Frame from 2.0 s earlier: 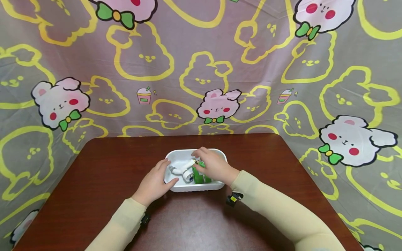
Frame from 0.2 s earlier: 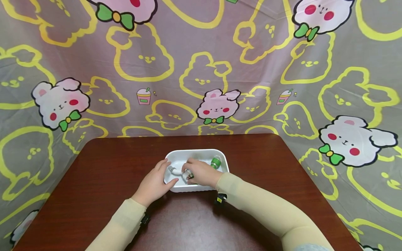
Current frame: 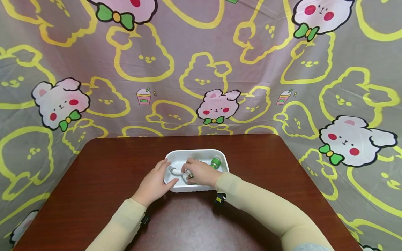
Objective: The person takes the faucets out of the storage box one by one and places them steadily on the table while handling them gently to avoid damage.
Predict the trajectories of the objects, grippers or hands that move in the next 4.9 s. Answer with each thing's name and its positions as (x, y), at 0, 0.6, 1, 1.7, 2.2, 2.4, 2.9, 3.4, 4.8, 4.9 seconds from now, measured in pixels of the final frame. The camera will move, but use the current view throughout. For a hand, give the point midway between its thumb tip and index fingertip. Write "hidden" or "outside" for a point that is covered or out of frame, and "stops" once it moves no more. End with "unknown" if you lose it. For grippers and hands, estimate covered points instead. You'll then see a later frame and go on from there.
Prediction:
white plastic faucet: (183, 174) (183, 173) (183, 174) (183, 171) (183, 172) (183, 172) (183, 171) (183, 170) (183, 166) (183, 165)
right hand: (184, 179) (184, 178) (184, 177) (185, 175) (184, 175) (184, 175) (183, 175) (184, 174) (186, 165) (186, 165)

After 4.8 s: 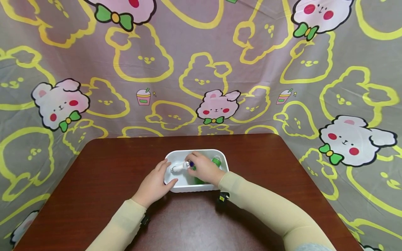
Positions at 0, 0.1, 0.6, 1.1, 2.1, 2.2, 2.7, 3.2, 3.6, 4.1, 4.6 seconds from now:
white plastic faucet: (183, 167) (183, 166) (183, 163) (187, 160) (199, 152) (201, 151) (211, 145) (220, 141) (226, 141) (226, 144) (226, 146)
right hand: (186, 166) (186, 166) (187, 163) (191, 160) (204, 153) (206, 152) (216, 146) (225, 142) (230, 142) (230, 145) (229, 147)

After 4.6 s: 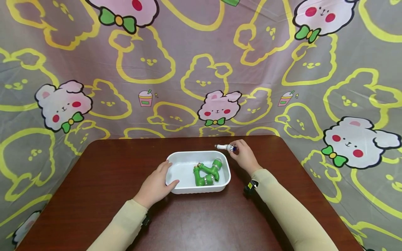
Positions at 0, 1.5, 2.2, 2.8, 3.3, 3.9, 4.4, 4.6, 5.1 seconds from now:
right hand: (230, 149) (230, 151) (231, 153) (231, 154) (231, 154) (230, 154) (230, 146) (227, 145) (218, 149)

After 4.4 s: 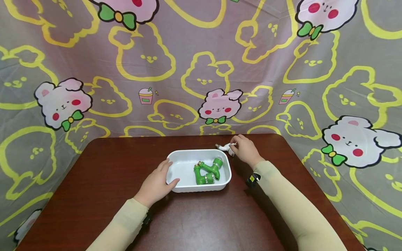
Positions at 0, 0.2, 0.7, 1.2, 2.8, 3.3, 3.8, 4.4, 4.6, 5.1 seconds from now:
right hand: (231, 145) (228, 144) (219, 147) (207, 165) (207, 180) (208, 180) (204, 178) (202, 175) (202, 175) (201, 172)

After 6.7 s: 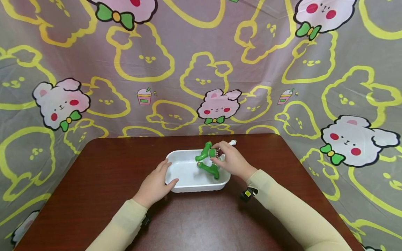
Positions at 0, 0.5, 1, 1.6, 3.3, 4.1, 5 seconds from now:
green plastic faucet: (207, 152) (215, 146) (224, 142) (235, 138) (248, 143) (247, 145) (248, 146)
right hand: (211, 155) (219, 150) (228, 146) (239, 142) (251, 145) (251, 147) (251, 149)

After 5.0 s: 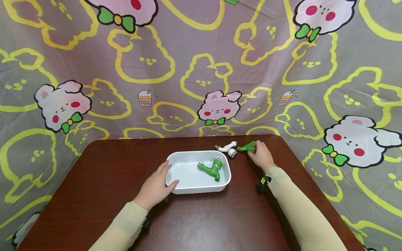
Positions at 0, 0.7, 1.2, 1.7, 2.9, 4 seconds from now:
right hand: (252, 150) (251, 152) (251, 152) (251, 149) (231, 147) (214, 163)

